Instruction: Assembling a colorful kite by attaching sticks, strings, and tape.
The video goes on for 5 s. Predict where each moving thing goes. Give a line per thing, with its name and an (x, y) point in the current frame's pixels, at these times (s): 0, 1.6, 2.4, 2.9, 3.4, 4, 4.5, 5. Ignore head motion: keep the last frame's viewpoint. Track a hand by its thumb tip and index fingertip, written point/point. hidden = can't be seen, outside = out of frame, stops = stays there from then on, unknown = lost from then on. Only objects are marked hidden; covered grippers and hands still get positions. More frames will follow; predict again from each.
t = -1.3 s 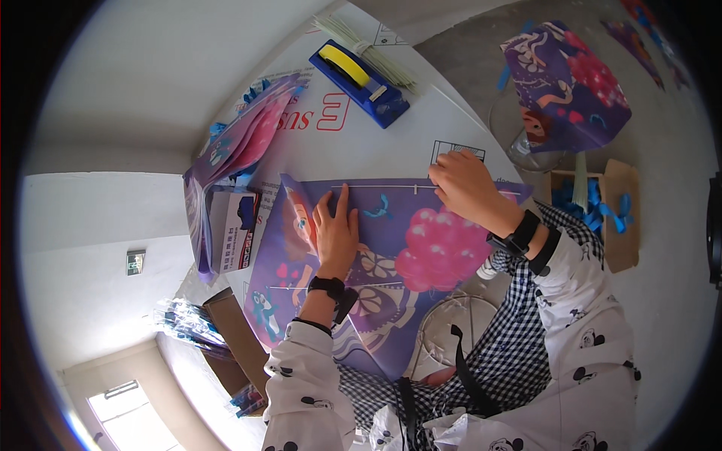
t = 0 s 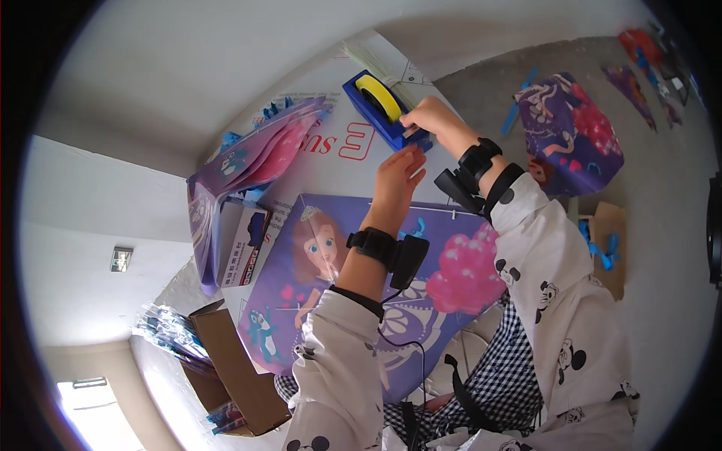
long strip of clear tape: hidden (457, 212) (467, 211) (452, 213) (446, 234) (407, 245) (402, 213) hidden
left hand: (408, 154)/(416, 148) (392, 124)/(403, 136) (371, 135)/(373, 129) (355, 197)/(350, 184) (363, 223)/(361, 223) (323, 242)/(322, 241) (330, 227)/(313, 216) (345, 229)/(324, 196)
right hand: (399, 119)/(403, 123) (509, 282)/(515, 294) (532, 271)/(528, 270) (532, 228)/(531, 226) (521, 245)/(525, 244) (484, 250)/(487, 238) (488, 221)/(481, 197) (497, 219)/(487, 184)

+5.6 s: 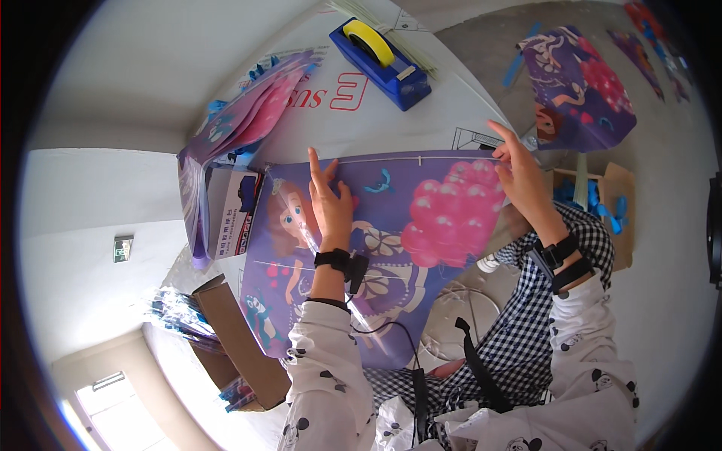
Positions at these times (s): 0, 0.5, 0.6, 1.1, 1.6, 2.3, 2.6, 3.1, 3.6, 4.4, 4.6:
long strip of clear tape: hidden hidden hidden hidden hidden hidden hidden hidden (398, 159) (422, 155) (421, 156)
left hand: (340, 185)/(311, 151) (338, 186)/(308, 154) (341, 186)/(313, 153) (342, 187)/(316, 156) (346, 188)/(315, 156) (340, 189)/(314, 155) (339, 189)/(316, 155) (337, 186)/(314, 156) (275, 171)/(280, 168) (326, 161)/(326, 162) (329, 164)/(322, 166)
right hand: (504, 166)/(493, 125) (500, 161)/(491, 120) (503, 162)/(496, 120) (500, 157)/(492, 118) (501, 159)/(489, 118) (528, 151)/(505, 122) (531, 153)/(504, 128) (509, 141)/(506, 126) (509, 158)/(509, 156) (515, 153)/(520, 146) (507, 155)/(519, 144)

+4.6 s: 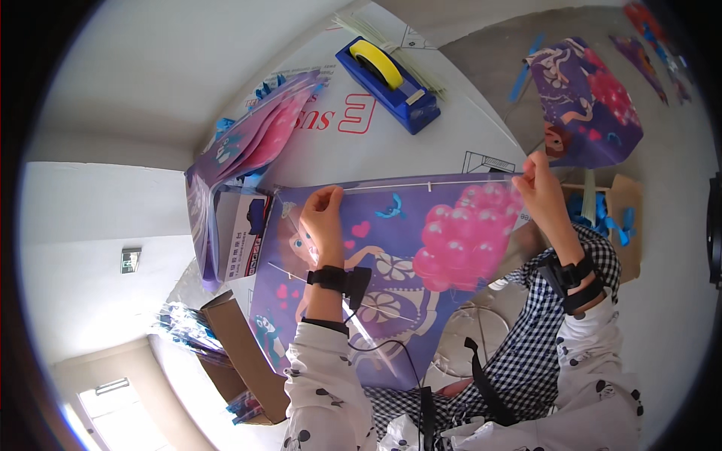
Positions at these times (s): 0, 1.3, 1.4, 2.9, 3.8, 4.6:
left hand: (339, 189)/(331, 190) (335, 189)/(316, 189) (335, 189)/(316, 189) (337, 191)/(320, 191) (410, 177)/(416, 172) (425, 209)/(421, 182)
right hand: (517, 178)/(529, 166) (509, 177)/(520, 172) (509, 177)/(520, 172) (515, 178)/(528, 175) (445, 179)/(442, 173) (441, 181)/(440, 178)

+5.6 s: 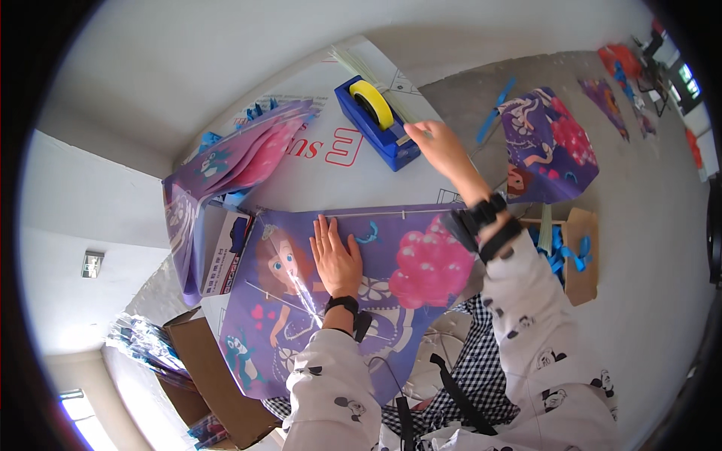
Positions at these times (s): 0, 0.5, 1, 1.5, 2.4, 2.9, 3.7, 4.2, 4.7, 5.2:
right hand: (406, 135)/(415, 138) (394, 120)/(398, 129) (416, 145)/(419, 153) (499, 198)/(497, 197) (485, 204)/(486, 191) (486, 205)/(488, 192) (482, 208)/(493, 202) (490, 198)/(503, 194) (509, 181)/(506, 186) (478, 191)/(476, 197)

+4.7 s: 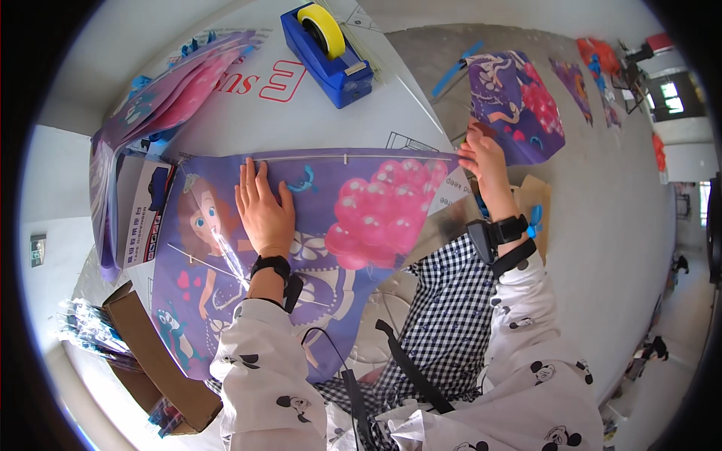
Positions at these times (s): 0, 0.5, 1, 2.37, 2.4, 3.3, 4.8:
purple princess kite: (302, 230) (300, 230) (299, 231) (291, 232) (291, 232) (275, 242) (284, 244)
right hand: (470, 133)/(466, 139) (435, 139)/(432, 146) (427, 136)/(430, 142) (445, 136)/(454, 134) (447, 137)/(457, 134) (435, 128)/(438, 118) (402, 105)/(400, 104)

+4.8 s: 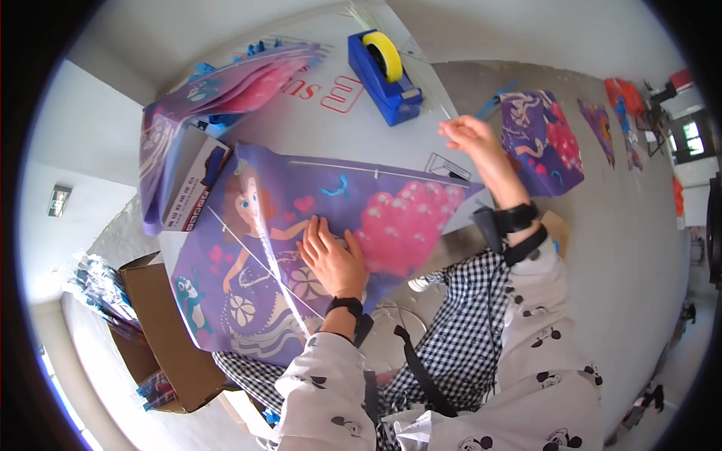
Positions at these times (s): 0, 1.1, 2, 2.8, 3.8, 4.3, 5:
purple princess kite: (325, 239) (324, 235) (328, 236) (323, 234) (349, 221) (346, 223) (376, 220)
right hand: (446, 130)/(445, 129) (468, 184)/(477, 171) (479, 176)/(488, 172) (472, 182)/(480, 182) (468, 186)/(468, 170) (464, 190)/(460, 177) (467, 192)/(466, 185)

